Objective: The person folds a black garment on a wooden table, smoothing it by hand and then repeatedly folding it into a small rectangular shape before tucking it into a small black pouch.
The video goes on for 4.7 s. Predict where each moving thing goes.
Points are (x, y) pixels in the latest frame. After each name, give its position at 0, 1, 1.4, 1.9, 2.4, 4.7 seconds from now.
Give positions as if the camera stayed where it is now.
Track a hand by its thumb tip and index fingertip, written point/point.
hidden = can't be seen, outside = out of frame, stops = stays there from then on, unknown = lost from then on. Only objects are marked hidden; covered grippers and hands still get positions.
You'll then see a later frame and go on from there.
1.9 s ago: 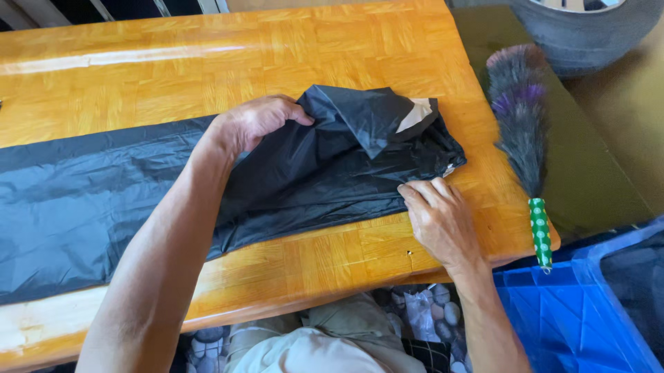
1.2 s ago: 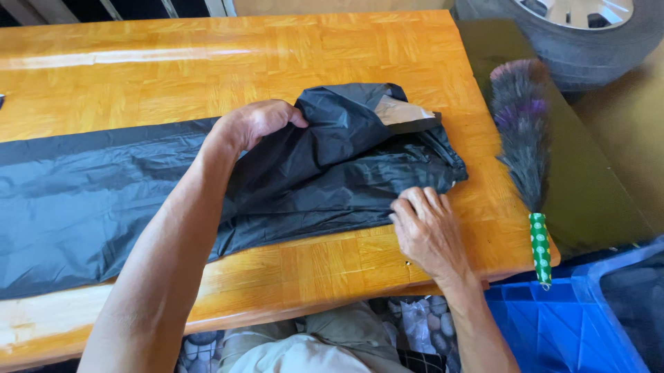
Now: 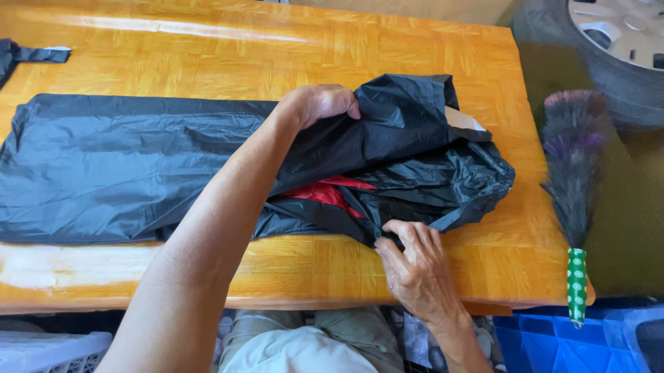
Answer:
black garment with silver reflective patch: (244, 166) (233, 169) (280, 163) (273, 167) (224, 170) (242, 167)
left hand: (357, 114)/(354, 118) (389, 111)/(389, 118) (411, 251)/(397, 212) (425, 213)/(427, 169) (293, 242)/(316, 215) (204, 118)/(203, 87)
right hand: (389, 246)/(381, 244) (329, 222)/(338, 179) (458, 231)/(466, 202) (441, 194)/(447, 162) (362, 252)/(361, 216) (387, 190)/(401, 152)

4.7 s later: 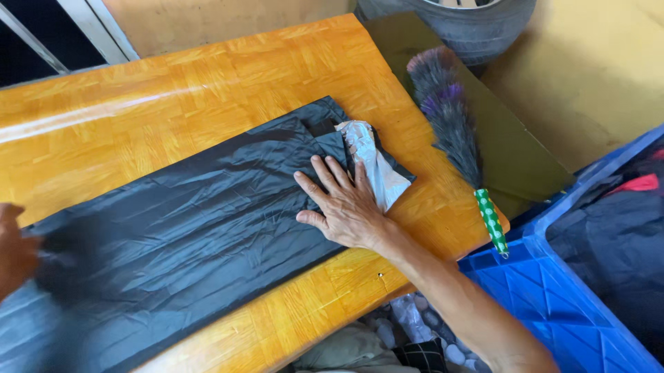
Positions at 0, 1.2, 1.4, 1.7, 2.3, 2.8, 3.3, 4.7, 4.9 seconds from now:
black garment with silver reflective patch: (135, 264) (171, 239) (164, 244) (153, 250) (155, 248) (158, 247) (158, 255) (133, 273) (95, 290)
left hand: (71, 225)/(51, 193) (338, 179)/(342, 146) (339, 180)/(343, 146) (338, 180)/(341, 146) (336, 180)/(337, 148) (338, 181)/(320, 139) (337, 180)/(327, 142) (290, 169)/(278, 137) (202, 216)/(174, 183)
right hand: (298, 217)/(295, 174) (401, 172)/(401, 166) (379, 139)/(381, 142) (356, 123)/(360, 123) (332, 141)/(336, 116) (345, 135)/(346, 112) (334, 144)/(327, 137) (316, 226)/(326, 182) (324, 227)/(330, 183)

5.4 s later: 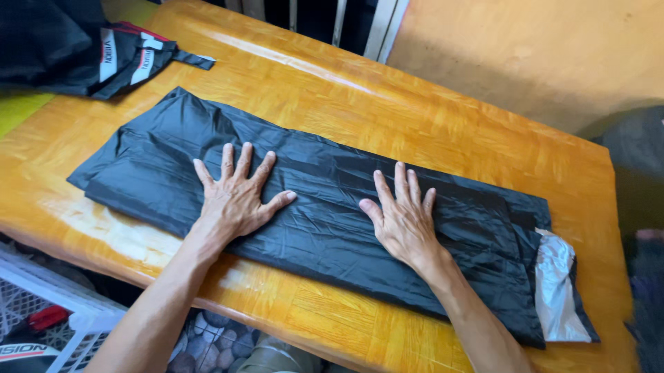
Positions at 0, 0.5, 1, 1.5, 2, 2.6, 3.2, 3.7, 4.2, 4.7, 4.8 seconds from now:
black garment with silver reflective patch: (316, 212) (316, 207) (355, 233) (353, 231) (352, 231) (352, 229) (346, 229) (345, 228) (345, 231) (351, 232) (352, 231)
left hand: (296, 193)/(274, 157) (226, 130)/(193, 107) (236, 144)/(209, 139) (308, 147)/(313, 134) (300, 144)/(303, 143) (297, 142)/(298, 142) (349, 177)/(355, 153) (341, 198)/(348, 160) (280, 159)/(247, 127) (253, 141)/(211, 114) (255, 141)/(211, 113)
right hand: (367, 205)/(381, 179) (351, 193)/(367, 167) (397, 216)/(410, 189) (390, 205)/(407, 178) (423, 190)/(426, 179) (414, 175)/(421, 177) (412, 174)/(419, 175) (331, 194)/(348, 165) (320, 198)/(342, 168) (313, 207)/(338, 171) (302, 199)/(330, 167)

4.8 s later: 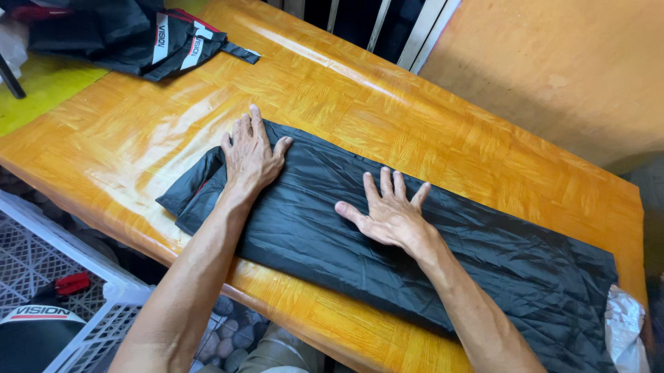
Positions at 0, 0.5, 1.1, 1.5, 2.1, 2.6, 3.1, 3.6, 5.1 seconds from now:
black garment with silver reflective patch: (379, 238) (383, 243) (386, 242) (387, 240) (382, 239) (374, 236) (378, 238) (375, 237) (357, 227)
left hand: (292, 140)/(252, 108) (236, 105)/(229, 93) (264, 114)/(245, 110) (256, 119)/(246, 112) (305, 157)/(291, 135) (300, 152)/(292, 131) (308, 160)/(294, 131) (327, 209)/(307, 162) (305, 208)/(290, 158)
right hand: (336, 201)/(363, 173) (270, 184)/(300, 153) (270, 187)/(301, 152) (270, 190)/(301, 153) (275, 198)/(302, 154) (272, 195)/(309, 152) (348, 192)/(373, 164) (347, 193)/(371, 165) (489, 325)/(531, 297)

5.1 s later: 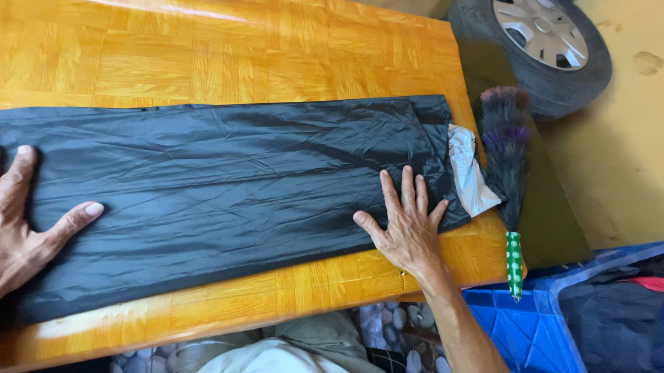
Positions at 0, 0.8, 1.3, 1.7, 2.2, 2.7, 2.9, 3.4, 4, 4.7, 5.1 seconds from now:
black garment with silver reflective patch: (176, 197) (222, 196) (219, 199) (189, 198) (175, 194) (181, 199) (181, 198) (188, 198) (186, 205) stops
left hand: (92, 209)/(28, 154) outside outside outside (133, 199)/(68, 152) (46, 172)/outside (27, 167)/outside outside outside (53, 185)/outside (40, 178)/outside
right hand: (358, 217)/(384, 173) (227, 229)/(233, 164) (231, 230)/(234, 167) (191, 234)/(205, 166) (189, 236)/(204, 166) (191, 242)/(207, 172) (134, 220)/(141, 146) (90, 188)/(96, 131) (73, 209)/(84, 137) (69, 221)/(82, 139) (67, 221)/(84, 138)

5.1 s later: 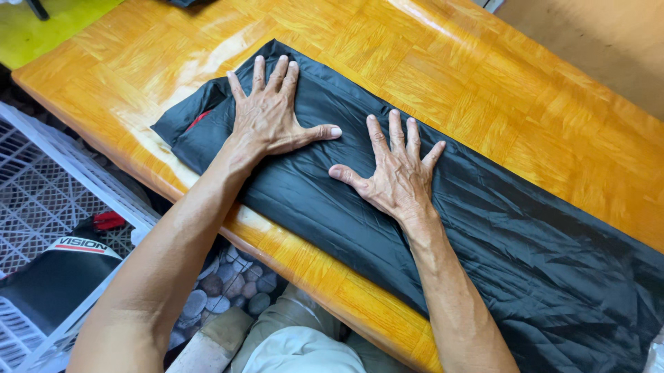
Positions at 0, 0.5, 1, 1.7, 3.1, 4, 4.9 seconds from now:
black garment with silver reflective patch: (405, 212) (408, 215) (404, 212) (392, 207) (401, 204) (401, 207) (411, 175)
left hand: (340, 134)/(296, 63) (338, 150)/(318, 88) (329, 144)/(314, 88) (336, 148)/(333, 111) (334, 156)/(321, 103) (407, 238)/(410, 208) (430, 221)/(432, 187)
right hand: (332, 171)/(372, 119) (335, 169)/(372, 118) (275, 192)/(327, 116) (284, 191)/(331, 118) (525, 317)/(592, 289) (452, 190)/(480, 148) (450, 158)/(470, 153)

